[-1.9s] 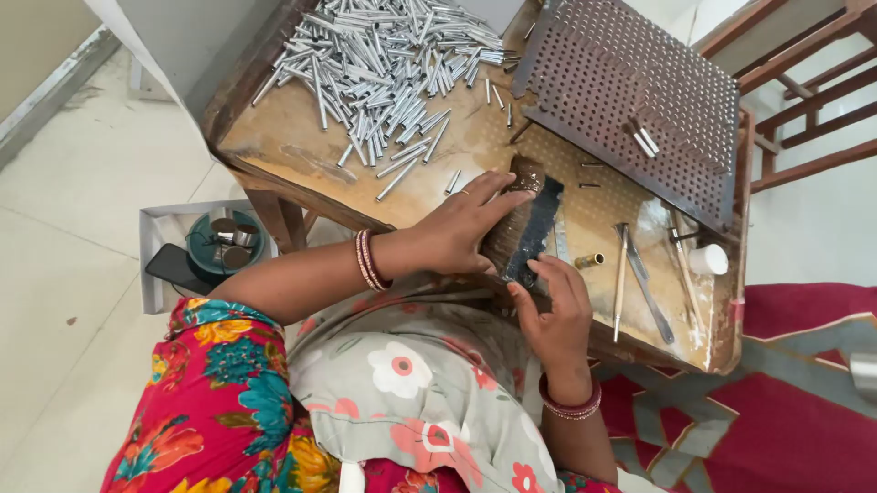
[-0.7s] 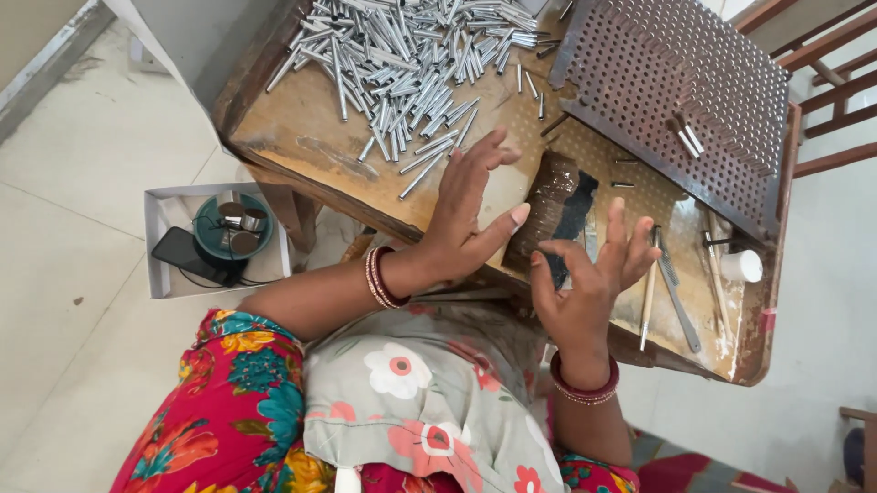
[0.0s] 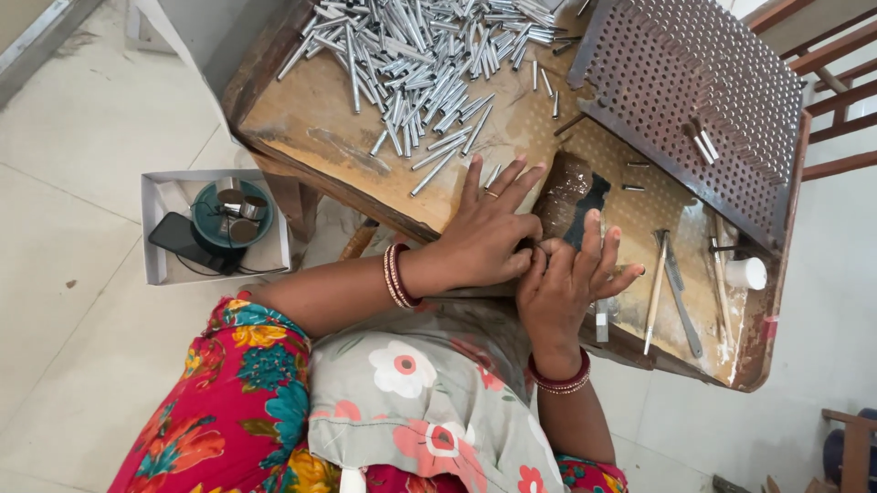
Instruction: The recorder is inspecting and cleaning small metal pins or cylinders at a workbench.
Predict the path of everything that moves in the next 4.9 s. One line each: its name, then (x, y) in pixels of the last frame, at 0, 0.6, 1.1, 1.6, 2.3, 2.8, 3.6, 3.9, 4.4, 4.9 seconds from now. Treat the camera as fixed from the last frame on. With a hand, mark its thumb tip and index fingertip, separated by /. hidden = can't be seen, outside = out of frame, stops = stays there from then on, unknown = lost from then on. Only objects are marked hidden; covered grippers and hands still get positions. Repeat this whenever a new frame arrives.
short brass cylinder: (625, 263) (625, 263) (625, 263) (625, 263) (625, 263) (656, 268) (662, 275) (658, 271) (659, 274) (646, 265)
small tuft of brown bristles: (534, 246) (575, 291) (586, 298) (656, 271) hidden hidden hidden hidden hidden (648, 268)
left hand: (524, 259)/(527, 241) (571, 281)/(551, 275) (583, 294)/(568, 293) (646, 274)/(714, 219) (621, 197)/(670, 157) (526, 188)/(529, 169) (574, 192)/(567, 176) (567, 192)/(553, 198) (562, 193)/(556, 177) (593, 228)/(591, 210)
right hand: (540, 246)/(548, 250) (577, 290)/(589, 291) (599, 304)/(597, 295) (666, 270)/(660, 269) (620, 294)/(691, 253) (638, 266)/(660, 254) (631, 269)/(648, 261) (624, 258)/(637, 264) (616, 261)/(631, 267) (657, 261)/(660, 261)

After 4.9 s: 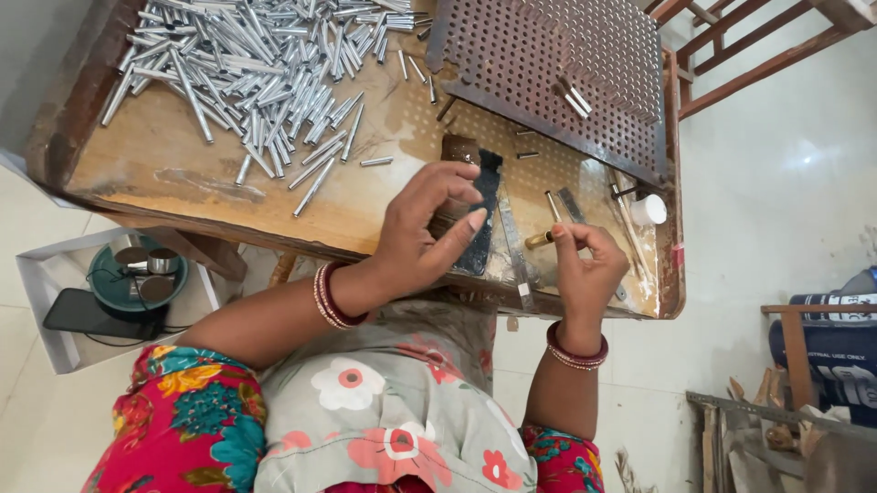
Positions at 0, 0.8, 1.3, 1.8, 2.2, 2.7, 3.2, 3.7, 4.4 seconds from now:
small silver metal tube: (375, 162) (375, 162) (375, 162) (375, 162) (412, 174) (457, 188) (507, 275) (506, 278) (492, 272)
small tuft of brown bristles: (552, 234) (528, 261) (543, 279) (542, 276) (540, 277) (543, 278) (520, 276) (520, 280) (510, 276)
left hand: (474, 213)/(468, 196) (526, 270)/(516, 272) (432, 166)/(426, 149) (361, 125)/(369, 115) (390, 144)/(385, 127) (455, 179)/(475, 187) (497, 279)/(510, 262) (498, 283)/(504, 269) (489, 282)/(493, 266)
right hand: (557, 226)/(561, 225) (535, 288)/(537, 265) (569, 276)/(568, 272) (567, 270)/(567, 264) (564, 270)/(564, 264) (568, 270)/(567, 267) (545, 280)/(533, 272) (529, 283)/(528, 276) (521, 290)/(535, 265)

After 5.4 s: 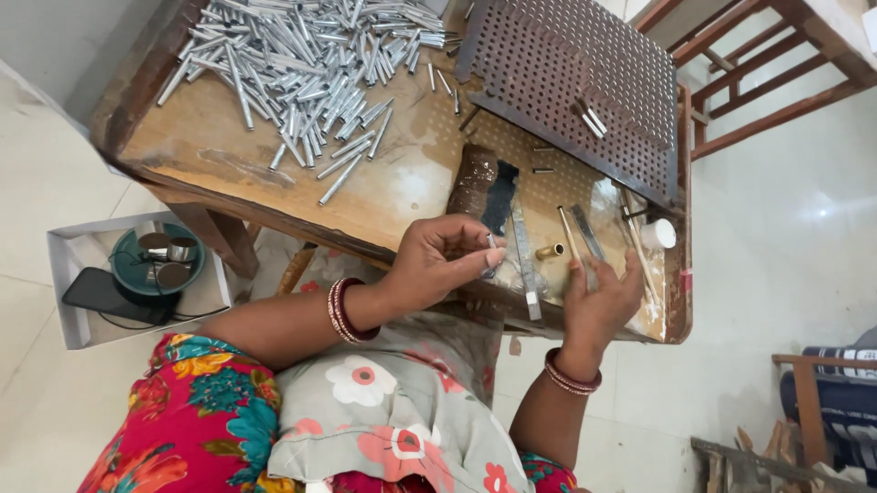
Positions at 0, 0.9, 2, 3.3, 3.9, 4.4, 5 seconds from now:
small silver metal tube: (492, 242) (484, 225) (508, 297) (558, 320) (537, 336) (531, 332) (557, 338)
thin wooden rod with metal tip: (570, 238) (542, 270) (610, 259) stops
small tuft of brown bristles: hidden hidden hidden (561, 303) (534, 321) (533, 315) (559, 321)
left hand: (492, 261)/(494, 252) (485, 239)/(482, 241) (503, 271)/(503, 279) (505, 337)/(518, 319) (483, 359)/(481, 356) (539, 333)/(539, 332) (522, 352)/(524, 304)
right hand: (587, 257)/(603, 250) (547, 288)/(558, 285) (509, 315)/(517, 303) (557, 332)/(565, 326) (543, 347)/(541, 338) (533, 349)/(555, 352) (549, 346)/(562, 343)

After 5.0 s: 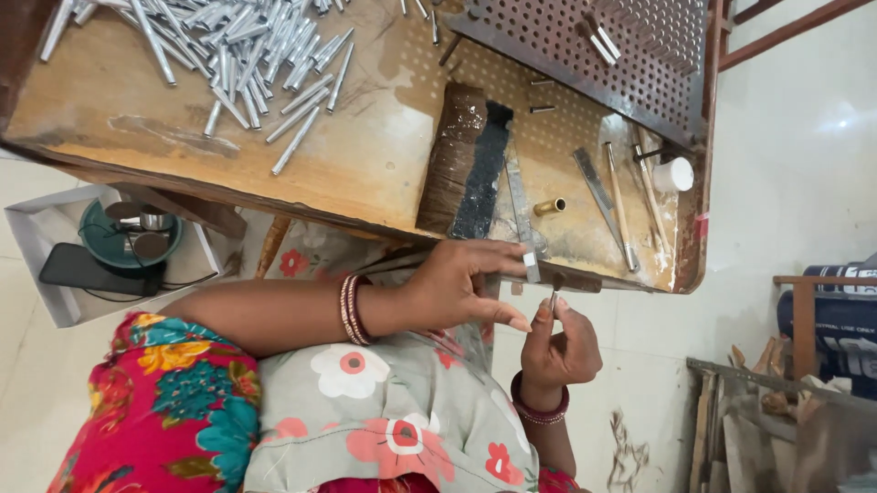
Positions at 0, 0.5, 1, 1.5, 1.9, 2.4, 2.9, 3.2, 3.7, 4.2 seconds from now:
small silver metal tube: (555, 299) (534, 295) (544, 292) (524, 293) (547, 297) (536, 306) (530, 301) (527, 280) (611, 41) (611, 41)
small tuft of brown bristles: (558, 281) (532, 279) (544, 274) (526, 272) (546, 279) (533, 291) (536, 280) (535, 268) (594, 20) (594, 20)
left hand: (515, 318)/(519, 263) (484, 307)/(477, 291) (516, 295)/(521, 274) (537, 291)/(514, 305) (518, 306)/(515, 279) (487, 318)/(475, 303) (527, 304)/(523, 294) (518, 291)/(511, 287) (427, 248)/(429, 145) (451, 221)/(437, 136)
right hand: (547, 306)/(561, 304) (539, 299)/(539, 292) (541, 303)/(556, 301) (526, 313)/(550, 315) (536, 309)/(556, 302) (537, 310)/(540, 304) (536, 315)/(556, 315) (500, 311)/(512, 295) (545, 128)/(571, 102) (479, 240)/(496, 225)

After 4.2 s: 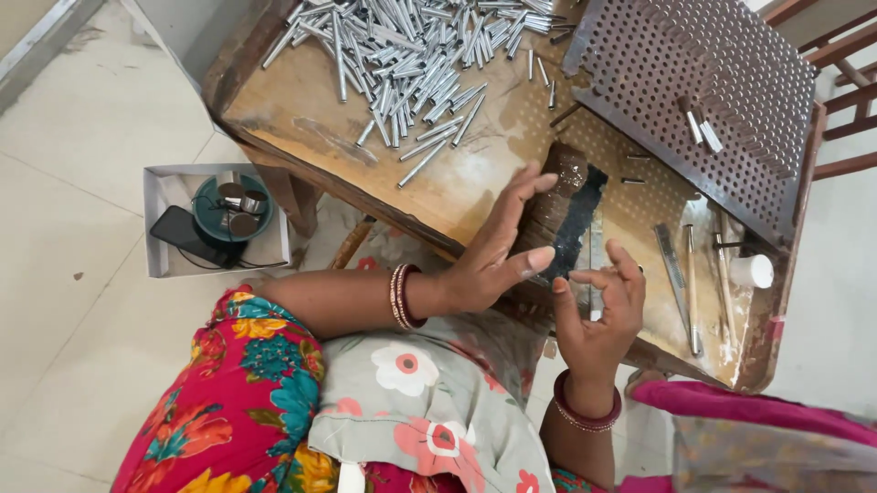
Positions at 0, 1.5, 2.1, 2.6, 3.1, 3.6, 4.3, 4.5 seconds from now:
short brass cylinder: (627, 265) (627, 265) (627, 265) (627, 265) (627, 265) (633, 269) (644, 267) (650, 270)
small tuft of brown bristles: hidden (586, 296) (663, 269) (661, 269) hidden hidden hidden hidden
left hand: (549, 255)/(549, 179) (579, 277)/(562, 275) (644, 238)/(659, 175) (634, 264)/(696, 224) (646, 255)/(718, 171) (567, 179)/(556, 160) (537, 172)/(533, 157) (539, 179)/(535, 164)
right hand: (558, 279)/(578, 269) (582, 281)/(590, 281) (687, 273)/(678, 275) (660, 265)/(661, 261) (621, 279)/(685, 249) (616, 265)/(633, 265) stops

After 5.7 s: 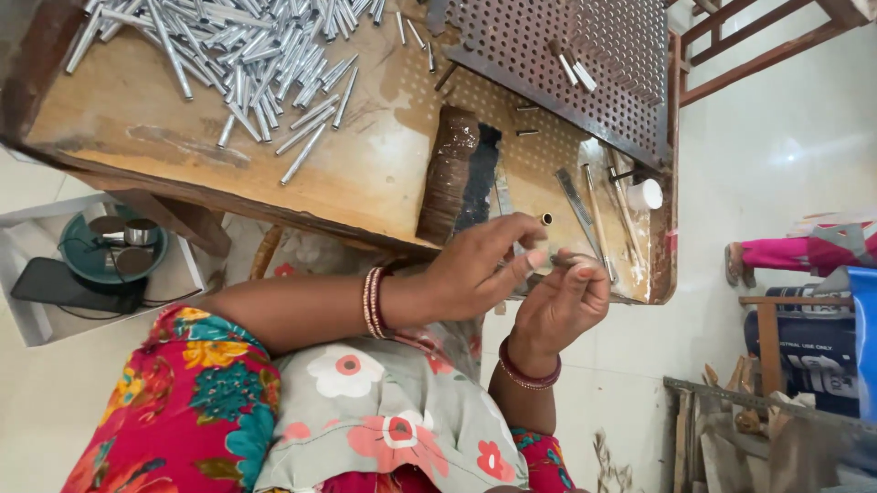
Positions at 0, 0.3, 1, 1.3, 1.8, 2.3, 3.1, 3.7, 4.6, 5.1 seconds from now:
small silver metal tube: hidden hidden hidden hidden hidden (501, 273) (496, 278) (490, 277) (485, 241) (449, 203)
thin wooden rod with metal tip: (600, 222) (600, 222) (600, 222) (600, 222) (600, 222) (600, 222) (600, 222) (600, 222) (600, 222) (594, 203)
small tuft of brown bristles: (558, 259) (543, 266) (532, 276) (536, 273) (535, 275) (521, 277) (513, 281) (509, 282) hidden hidden
left hand: (539, 258)/(540, 229) (541, 263)/(528, 265) (411, 156)/(418, 139) (308, 104)/(313, 95) (326, 107)/(322, 77) (480, 276)/(497, 260) (487, 282)/(495, 266) (486, 284)/(488, 268) (462, 243)/(470, 226) (453, 217)/(449, 213)
right hand: (588, 270)/(574, 267) (561, 278)/(551, 268) (561, 270)/(561, 264) (567, 266)/(567, 260) (561, 269)/(560, 264) (545, 284)/(532, 272) (507, 283)/(523, 271) (505, 345)/(527, 258) (492, 258)/(501, 247) (590, 228)/(605, 221)

